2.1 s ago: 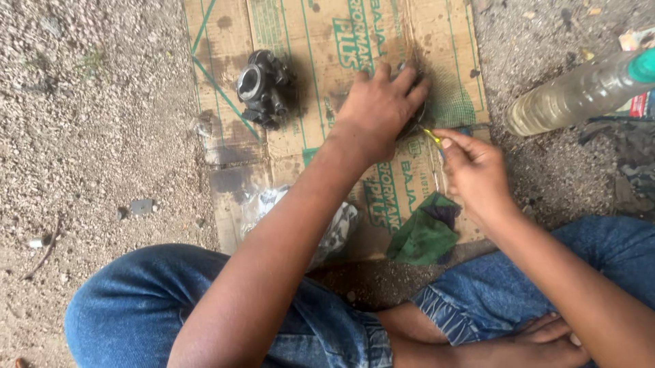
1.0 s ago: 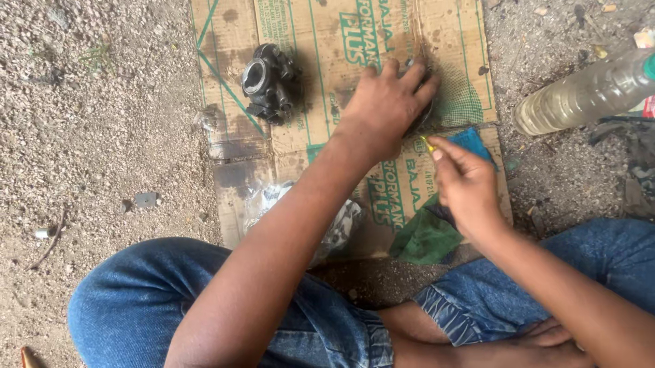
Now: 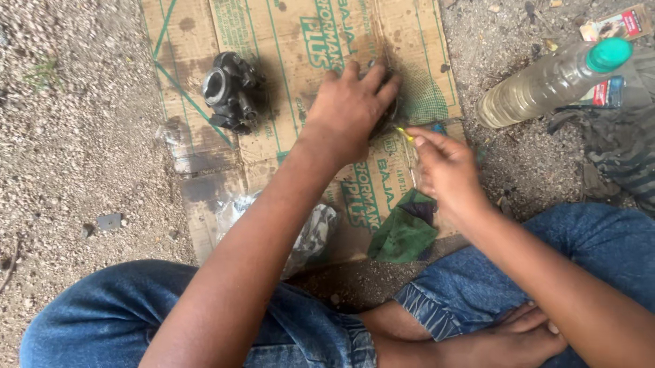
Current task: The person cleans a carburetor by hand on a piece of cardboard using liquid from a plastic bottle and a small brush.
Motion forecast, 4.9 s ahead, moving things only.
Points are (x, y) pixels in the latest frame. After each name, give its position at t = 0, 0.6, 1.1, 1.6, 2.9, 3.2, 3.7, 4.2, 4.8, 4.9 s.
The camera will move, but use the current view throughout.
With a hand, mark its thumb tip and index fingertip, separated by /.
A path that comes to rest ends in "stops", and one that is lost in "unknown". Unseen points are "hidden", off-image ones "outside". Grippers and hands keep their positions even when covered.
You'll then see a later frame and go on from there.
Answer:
small yellow brush: (406, 135) (397, 140) (388, 135) (389, 132) (394, 125) (392, 128) (393, 120) (398, 115) (399, 120) (394, 128)
left hand: (356, 144)/(395, 73) (355, 141)/(393, 71) (350, 151)/(379, 64) (351, 149)/(379, 63) (350, 155)/(377, 63) (350, 154)/(379, 62) (353, 158)/(381, 63) (350, 152)/(378, 60) stops
right hand: (414, 147)/(405, 135) (410, 150)/(399, 136) (404, 142)/(392, 128) (405, 134)/(394, 122) (405, 132)/(396, 121) (404, 132)/(397, 119) (406, 132)/(398, 119) (407, 127)/(395, 116) (408, 132)/(396, 119) (407, 135)/(396, 122)

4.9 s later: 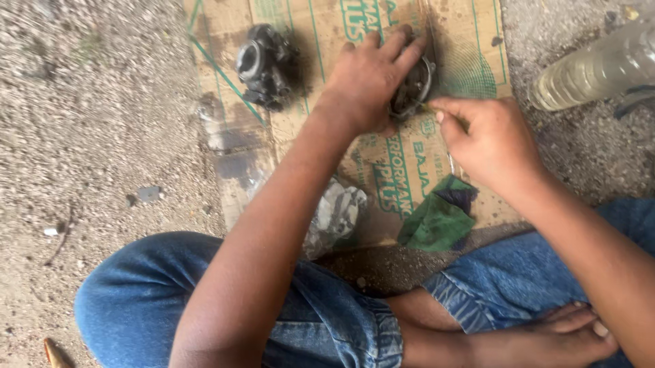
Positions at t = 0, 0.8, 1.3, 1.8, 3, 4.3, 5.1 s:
silver carburetor part with round rim: (411, 86) (415, 85) (422, 80) stops
left hand: (384, 135)/(420, 36) (388, 137)/(425, 38) (392, 118)/(435, 38) (394, 118)/(436, 41) (389, 133)/(432, 48) (392, 122)/(432, 52) (392, 121)/(433, 50)
right hand: (445, 115)/(433, 101) (445, 118)/(432, 106) (443, 124)/(432, 109) (442, 126)/(434, 115) (449, 143)/(442, 118) (443, 138)/(433, 122) (446, 131)/(436, 111)

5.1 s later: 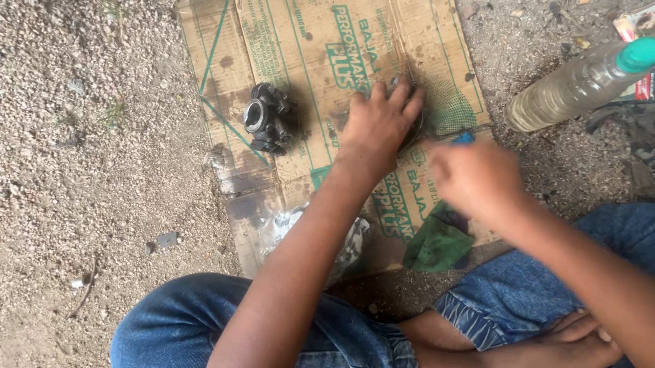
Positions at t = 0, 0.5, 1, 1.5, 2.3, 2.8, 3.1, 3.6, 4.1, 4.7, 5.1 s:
small yellow brush: hidden hidden hidden (434, 142) (431, 139) (419, 150) (428, 143) (428, 141) (425, 138) (429, 137) (431, 137)

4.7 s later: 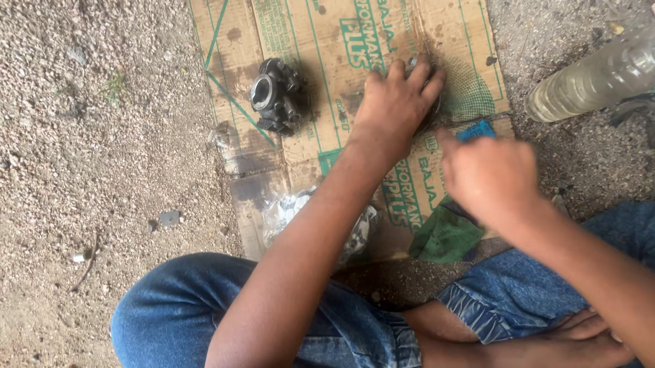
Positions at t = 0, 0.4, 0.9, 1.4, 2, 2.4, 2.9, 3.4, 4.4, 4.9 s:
silver carburetor part with round rim: (430, 100) (426, 103) (426, 105) (425, 100) (430, 100) (430, 101) (430, 106) (457, 94) (445, 105) (445, 105)
small yellow brush: (446, 123) (449, 123) (448, 126) hidden hidden hidden (482, 111) (500, 73) hidden hidden
left hand: (399, 135)/(437, 69) (400, 134)/(435, 69) (400, 133)/(437, 70) (399, 137)/(436, 71) (400, 136)/(437, 70) (402, 141)/(437, 70) (399, 152)/(438, 67) (429, 149)/(503, 62) (473, 171)/(468, 78) (466, 163)/(467, 80)
right hand: (450, 155)/(444, 133) (461, 143)/(447, 133) (465, 146)/(449, 126) (459, 154)/(446, 139) (458, 150)/(450, 138) (452, 154)/(440, 136) (497, 126)/(483, 108) (507, 87)/(491, 90) outside outside

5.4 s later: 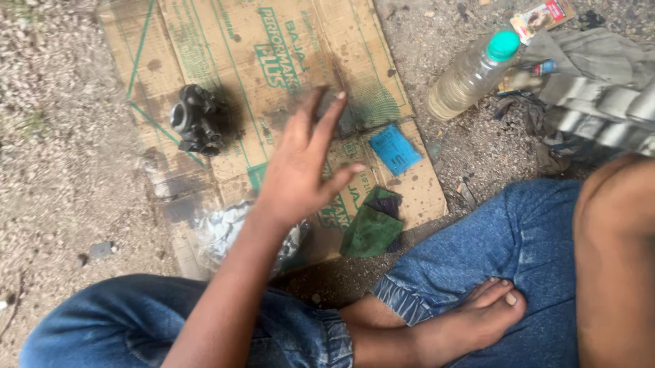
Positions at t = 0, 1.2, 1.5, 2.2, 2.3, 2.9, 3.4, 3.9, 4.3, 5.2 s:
silver carburetor part with round rim: (334, 114) (338, 108) (338, 108) (335, 106) (338, 106) (335, 109) (333, 92) (335, 88) (338, 90) (330, 92)
left hand: (371, 166)/(343, 85) (339, 133)/(323, 111) (342, 134)/(325, 111) (341, 134)/(324, 112) (341, 133)/(324, 112) (342, 134)/(324, 110) (337, 118)/(321, 99) (337, 116)/(320, 88) (338, 119)/(316, 82) (333, 121)/(322, 95)
right hand: (647, 104)/(634, 94) (382, 153)/(364, 130) (375, 167)/(360, 141) (370, 150)/(355, 133) (371, 155)/(358, 140) (368, 149)/(357, 136) (368, 144)/(358, 131) (367, 137)/(357, 123) (364, 144)/(352, 129) (368, 143)/(357, 132)

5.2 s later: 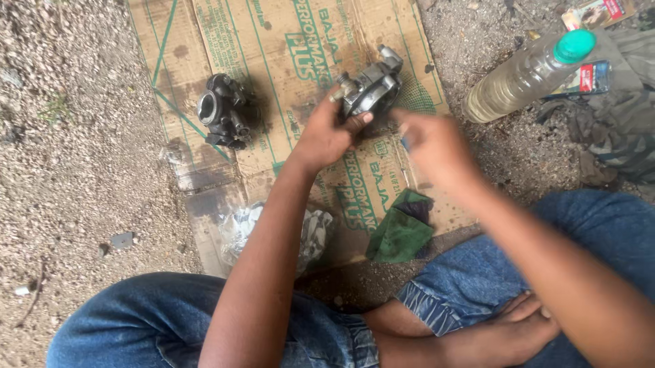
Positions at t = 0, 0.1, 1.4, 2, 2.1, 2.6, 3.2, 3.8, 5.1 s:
silver carburetor part with round rim: (369, 87) (372, 88) (374, 83) (371, 98) (381, 100) (380, 110) (386, 98) (386, 96) (363, 86)
left hand: (370, 118)/(357, 89) (371, 118)/(360, 90) (375, 109)/(353, 98) (388, 120)/(361, 108) (393, 116)/(373, 108) (389, 126)/(375, 116) (402, 134)/(367, 99) (391, 112)/(371, 98) (371, 89)/(353, 87)
right hand: (405, 143)/(393, 130) (404, 142)/(389, 126) (416, 122)/(402, 102) (406, 148)/(389, 131) (400, 159)/(385, 143) (404, 169)/(389, 153) (404, 157)/(407, 155) (403, 151)/(400, 146) (383, 151)/(373, 136)

